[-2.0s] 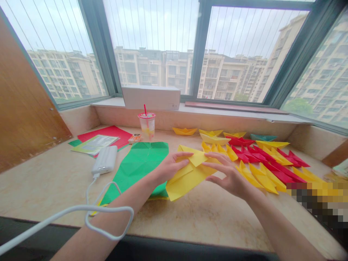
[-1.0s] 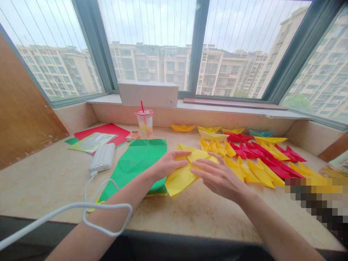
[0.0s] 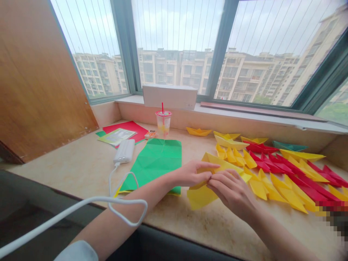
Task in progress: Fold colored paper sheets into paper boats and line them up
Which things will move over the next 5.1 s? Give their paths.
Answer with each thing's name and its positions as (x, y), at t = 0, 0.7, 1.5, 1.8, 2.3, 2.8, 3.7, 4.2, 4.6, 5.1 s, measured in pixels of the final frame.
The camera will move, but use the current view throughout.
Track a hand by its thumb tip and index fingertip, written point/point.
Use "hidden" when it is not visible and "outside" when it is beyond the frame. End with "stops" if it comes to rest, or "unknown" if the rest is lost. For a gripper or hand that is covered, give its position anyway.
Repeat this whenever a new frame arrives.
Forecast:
yellow paper being folded into a boat: (211, 181) (213, 192) (221, 160) (224, 165) (215, 157) (209, 156) (229, 159) (225, 165) (228, 164) (227, 170)
left hand: (214, 177)/(222, 168) (216, 188)/(227, 174) (209, 160)/(208, 145) (212, 166)/(220, 158) (212, 160)/(221, 157) (200, 151)/(219, 159) (214, 170)/(219, 172) (218, 175)/(220, 155) (217, 178)/(223, 158) (216, 178)/(225, 161)
right hand: (211, 186)/(207, 186) (228, 171)/(228, 162) (229, 166)/(220, 159) (223, 169)/(218, 164) (215, 182)/(215, 160) (204, 193)/(200, 170) unknown

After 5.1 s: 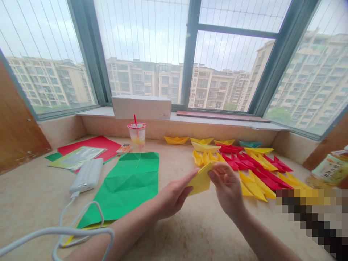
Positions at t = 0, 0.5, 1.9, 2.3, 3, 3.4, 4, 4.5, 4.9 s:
yellow paper being folded into a boat: (200, 180) (198, 191) (210, 178) (209, 179) (210, 178) (204, 168) (205, 165) (208, 164) (199, 160)
left hand: (191, 190)/(198, 170) (195, 192)/(197, 168) (186, 187)/(199, 178) (191, 192)/(200, 190) (195, 194)/(200, 191) (188, 174)/(187, 173) (184, 172)/(182, 183) (188, 175)/(187, 181) (178, 172)/(182, 160)
right hand: (211, 172)/(213, 167) (211, 166)/(209, 165) (218, 159)/(218, 155) (219, 158)/(220, 156) (218, 158)/(219, 152) (223, 155)/(218, 155) (227, 158)/(221, 156) (229, 157)/(229, 154) (219, 160)/(216, 154)

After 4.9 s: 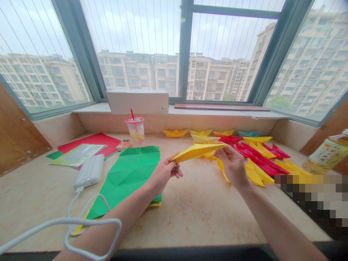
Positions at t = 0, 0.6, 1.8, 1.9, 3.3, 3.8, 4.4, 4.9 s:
yellow paper being folded into a boat: (198, 151) (194, 147) (185, 157) (185, 158) (195, 172) (196, 172) (189, 165) (188, 161)
left hand: (178, 163)/(181, 152) (180, 159)/(184, 160) (189, 168)/(195, 159) (185, 162)/(190, 156) (192, 175)/(197, 171) (188, 169)/(191, 161) (183, 160)/(187, 159) (179, 158)/(181, 149)
right hand: (218, 150)/(215, 144) (212, 157)/(211, 148) (195, 175)/(187, 169) (194, 176)/(187, 170) (206, 165)/(201, 167) (205, 160)/(204, 155) (197, 167)/(195, 156) (192, 174)/(191, 177)

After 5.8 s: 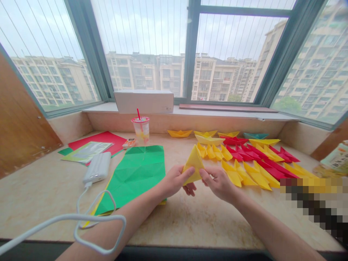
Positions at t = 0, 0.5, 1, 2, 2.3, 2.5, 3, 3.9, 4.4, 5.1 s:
yellow paper being folded into a boat: (194, 165) (199, 161) (201, 161) (197, 165) (197, 166) (196, 167) (196, 168) (197, 174) (197, 177) (200, 179)
left hand: (195, 168)/(198, 176) (196, 176)/(199, 163) (197, 171)/(202, 161) (199, 173)/(197, 162) (196, 169)/(192, 168) (196, 171)/(189, 169) (198, 173)/(194, 161) (198, 176)/(198, 160) (198, 176)/(198, 180) (204, 181)/(204, 176)
right hand: (200, 171)/(207, 185) (204, 164)/(205, 181) (211, 162)/(202, 171) (200, 166)/(205, 164) (199, 168)/(200, 158) (201, 167)/(201, 165) (196, 172)/(203, 166) (201, 165)/(200, 165) (206, 165)/(202, 180) (203, 165)/(203, 173)

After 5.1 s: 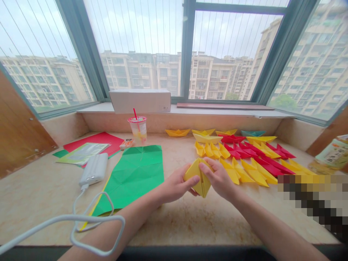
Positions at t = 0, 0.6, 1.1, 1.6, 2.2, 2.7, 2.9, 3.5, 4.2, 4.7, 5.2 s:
yellow paper being folded into a boat: (198, 178) (197, 182) (196, 183) (197, 173) (201, 164) (197, 184) (196, 185) (195, 186) (194, 191) (200, 180) (201, 169)
left hand: (201, 179)/(202, 175) (202, 182)/(202, 175) (199, 177)/(200, 175) (188, 164)/(190, 165) (188, 168)/(191, 165) (197, 191)/(188, 186) (197, 188)/(188, 179) (203, 186)/(205, 176) (204, 192)/(202, 196) (208, 181)/(207, 185) (203, 181)/(206, 183)
right hand: (200, 164)/(201, 172) (196, 171)/(199, 177) (194, 170)/(195, 176) (210, 156)/(206, 162) (224, 153)/(218, 153) (212, 163)/(202, 164) (211, 165)/(201, 164) (212, 162)/(204, 162) (207, 161)/(203, 160) (210, 155)/(209, 158) (210, 154)/(209, 164)

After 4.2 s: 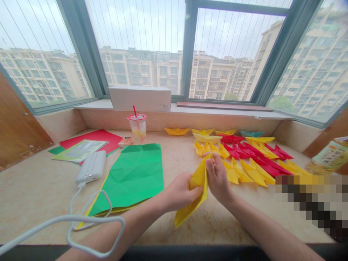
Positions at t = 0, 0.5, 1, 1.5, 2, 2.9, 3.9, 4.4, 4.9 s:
yellow paper being folded into a boat: (194, 190) (200, 179) (201, 169) (199, 164) (200, 164) (196, 161) (193, 172) (188, 168) (186, 161)
black smartphone: (312, 204) (312, 204) (312, 204) (312, 204) (312, 204) (312, 204) (312, 204) (312, 204) (305, 195)
left hand: (204, 192)/(202, 196) (208, 180)/(206, 185) (203, 181)/(205, 182) (200, 175)/(200, 183) (201, 175)/(202, 184) (191, 174)/(193, 155) (183, 169)/(186, 170) (180, 164)/(182, 166) (180, 160)/(180, 160)
right hand: (208, 160)/(204, 159) (211, 155)/(209, 157) (210, 153)/(209, 163) (200, 163)/(200, 174) (198, 164)/(200, 177) (210, 152)/(207, 148) (201, 164)/(197, 163) (233, 163)/(226, 157) (297, 194)/(303, 182)

